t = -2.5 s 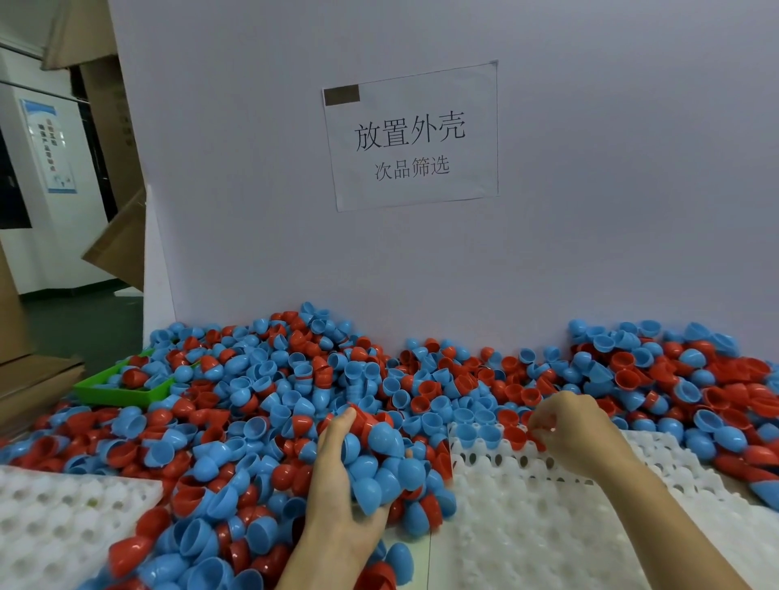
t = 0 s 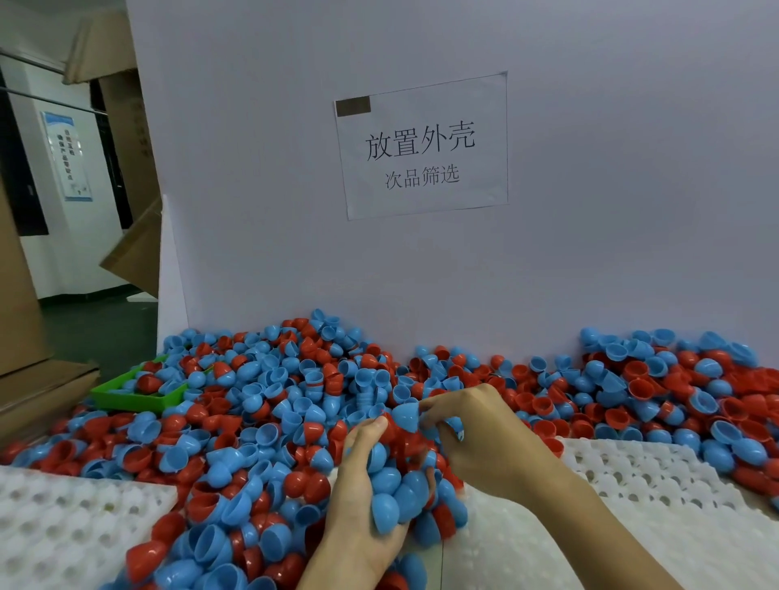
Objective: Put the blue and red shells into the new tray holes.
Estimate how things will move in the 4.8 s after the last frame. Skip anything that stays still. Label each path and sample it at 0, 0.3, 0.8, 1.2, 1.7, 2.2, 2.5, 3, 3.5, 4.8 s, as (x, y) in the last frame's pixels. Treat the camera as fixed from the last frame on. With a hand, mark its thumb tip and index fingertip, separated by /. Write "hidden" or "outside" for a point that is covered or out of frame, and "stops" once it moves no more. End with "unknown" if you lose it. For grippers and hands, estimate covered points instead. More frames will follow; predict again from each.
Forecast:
blue shell: (407, 416) (410, 419) (421, 422) (433, 433) (433, 428) (430, 450) (447, 445) (583, 426) (574, 442) (580, 449)
left hand: (388, 421)/(403, 419) (404, 422)/(405, 413) (395, 431)/(393, 425) (419, 428)/(410, 413) (412, 425)/(407, 415) (400, 422)/(397, 416) (396, 419)/(394, 408) (402, 413)/(405, 407) (404, 416)/(402, 410) (392, 416)/(404, 415)
right hand: (439, 423)/(416, 428) (409, 409)/(411, 438) (424, 398)/(416, 425) (424, 437)/(414, 431) (425, 433)/(419, 426) (423, 443)/(416, 436) (444, 433)/(438, 432) (587, 407)/(577, 408) (578, 429)/(580, 442) (445, 438)/(428, 415)

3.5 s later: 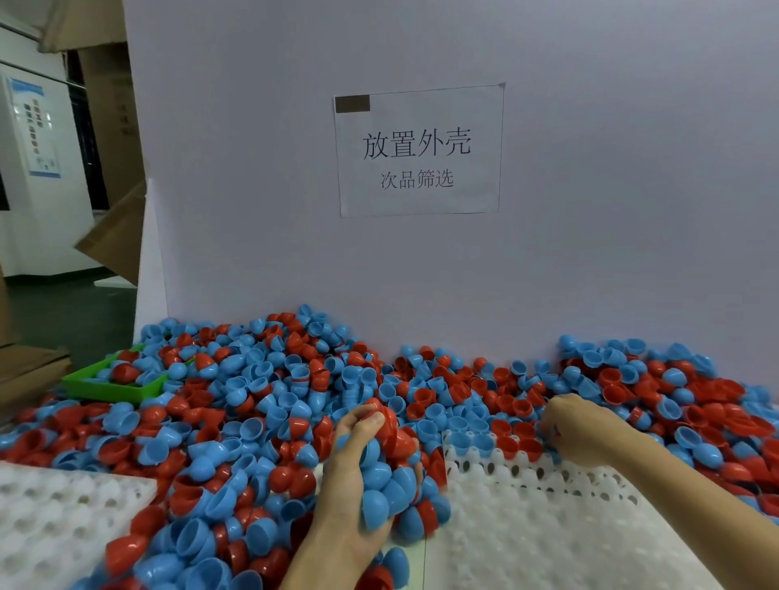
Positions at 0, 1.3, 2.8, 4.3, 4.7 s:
red shell: hidden (414, 427) (423, 443) (431, 418) (424, 430)
left hand: (395, 414)/(392, 408) (384, 413)/(392, 412) (392, 428)/(400, 413) (413, 433)/(416, 424) (407, 433)/(409, 424)
right hand: (555, 431)/(557, 443) (432, 436)/(417, 414) (412, 420)/(403, 430) (426, 388)/(422, 394) (415, 421)/(406, 405)

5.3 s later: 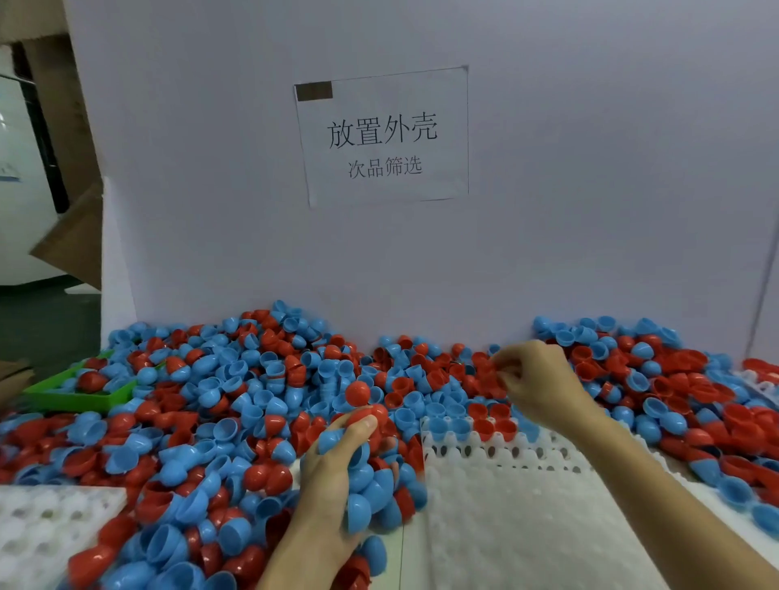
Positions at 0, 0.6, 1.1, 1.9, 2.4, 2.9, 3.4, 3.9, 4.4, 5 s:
red shell: (493, 381) (547, 424) (549, 426) stops
red shell: hidden hidden hidden (414, 414) (394, 430) (405, 427) (574, 395) (573, 425) stops
left hand: (379, 423)/(380, 415) (381, 423)/(383, 416) (384, 422)/(388, 418) (383, 425)/(381, 415) (388, 426)/(389, 417) (394, 428)/(391, 419) (391, 431)/(390, 420) (391, 431)/(391, 417) (380, 412)/(392, 419) (379, 407)/(406, 425)
right hand: (504, 370)/(487, 372) (560, 417)/(550, 420) (497, 385)/(479, 388) (431, 376)/(413, 367) (409, 396)/(391, 401) (409, 413)/(403, 398) (584, 388)/(588, 400) (580, 415)/(568, 415) (446, 391)/(435, 379) (380, 405)/(371, 394)

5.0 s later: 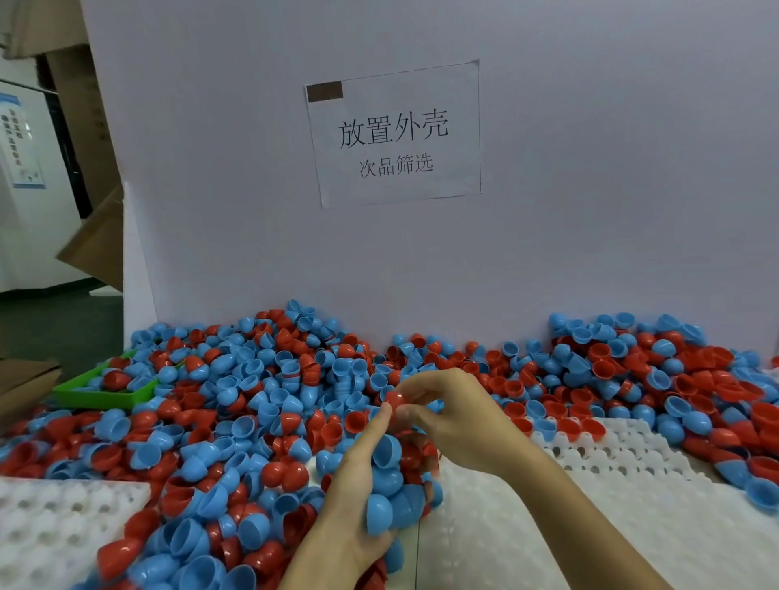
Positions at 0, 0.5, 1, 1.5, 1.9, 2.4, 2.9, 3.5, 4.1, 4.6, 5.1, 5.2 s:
handful of blue and red shells: (394, 478) (376, 466) (374, 467) (381, 474) (391, 471) stops
red shell: (397, 405) (457, 445) (237, 286) hidden hidden hidden hidden hidden hidden hidden hidden hidden
blue shell: hidden hidden hidden (371, 432) (393, 411) (412, 400) (420, 409) (392, 421) (477, 388) (623, 416) (619, 426) (619, 427)
left hand: (393, 405)/(420, 424) (365, 392)/(391, 419) (368, 395)/(396, 423) (368, 393)/(407, 412) (381, 396)/(413, 411) (383, 409)/(408, 421) (410, 431)/(408, 412) (404, 438)/(389, 416) (406, 435)/(391, 418) stops
right hand: (394, 403)/(385, 392) (449, 453)/(437, 430) (389, 369)/(393, 308) (367, 433)/(357, 416) (398, 402)/(382, 395) (412, 390)/(395, 382) (423, 394)/(422, 396) (391, 410)/(393, 410) (480, 384)/(474, 381) (616, 412)/(614, 408) (623, 426)/(608, 419) (626, 427)/(609, 418)

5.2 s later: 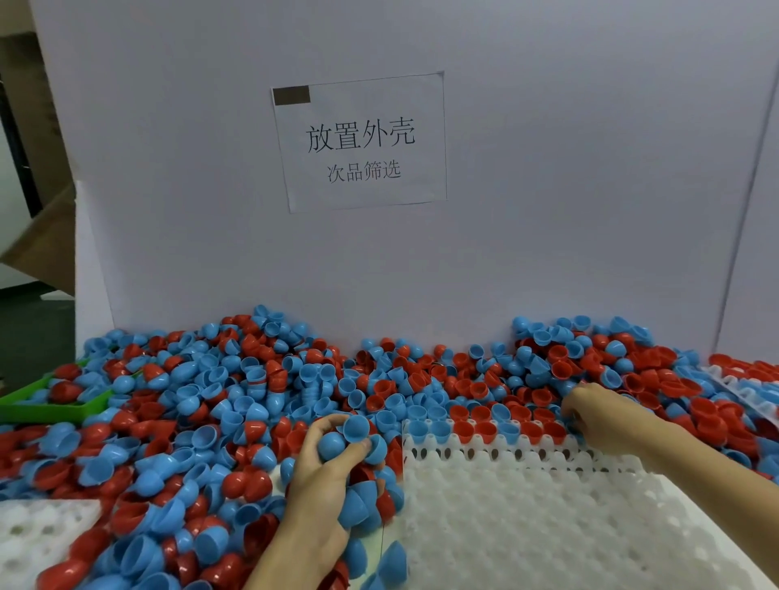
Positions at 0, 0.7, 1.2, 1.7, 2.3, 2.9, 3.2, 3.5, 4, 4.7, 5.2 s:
blue shell: (355, 428) (356, 429) (356, 424) (383, 419) (528, 408) (601, 425) (598, 427) (597, 430) (595, 437) stops
blue shell: hidden hidden hidden hidden hidden hidden hidden (346, 430) (368, 424) (429, 411) (311, 245)
left hand: (373, 441)/(361, 420) (376, 441)/(360, 424) (357, 414)/(354, 424) (377, 425)/(376, 425) (337, 431)/(367, 422) (352, 431)/(367, 421) (353, 430)/(371, 423) (344, 411)/(375, 426) (354, 405)/(369, 408) (349, 408)/(364, 433) (353, 408)/(363, 434)
right hand: (581, 424)/(566, 417) (389, 410)/(382, 412) (377, 416)/(389, 440) (381, 406)/(382, 400) (530, 402)/(518, 397) (607, 422)/(591, 416) (602, 425)/(584, 419) (566, 382)/(547, 382) (347, 439)/(329, 399) (416, 414)/(394, 405) (376, 358)/(379, 264)

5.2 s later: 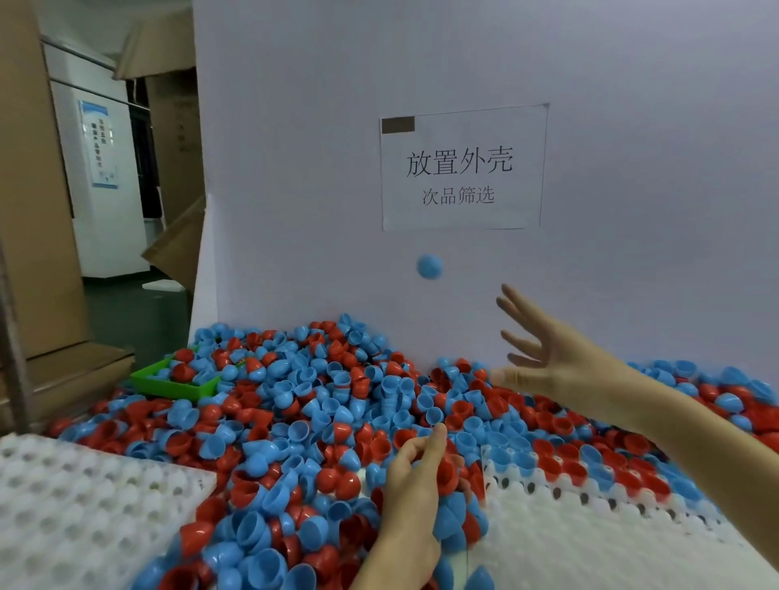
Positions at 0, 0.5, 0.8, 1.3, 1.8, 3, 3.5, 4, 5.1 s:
handful of blue and red shells: (448, 499) (455, 504) (452, 506) (451, 506) (440, 495) (439, 488) (438, 463) (443, 472) (468, 465)
red shell: (446, 474) (458, 471) (470, 453) (471, 448) (525, 431) hidden (510, 496) stops
blue shell: hidden hidden hidden hidden (439, 507) (446, 499) (568, 483) (379, 272) hidden
left hand: (447, 426)/(454, 453) (452, 465)/(467, 451) (452, 455)/(460, 439) (478, 462)/(465, 437) (433, 463)/(447, 435) (433, 456)/(442, 426) (414, 450)/(428, 445) (419, 457)/(439, 457) (447, 447)/(458, 431)
right hand: (489, 381)/(487, 289) (455, 458)/(440, 439) (483, 440)/(460, 430) (466, 429)/(482, 457) (525, 423)/(517, 424) (444, 467)/(451, 445) (560, 477)/(548, 476) (486, 417)/(487, 350) (495, 453)/(480, 458)

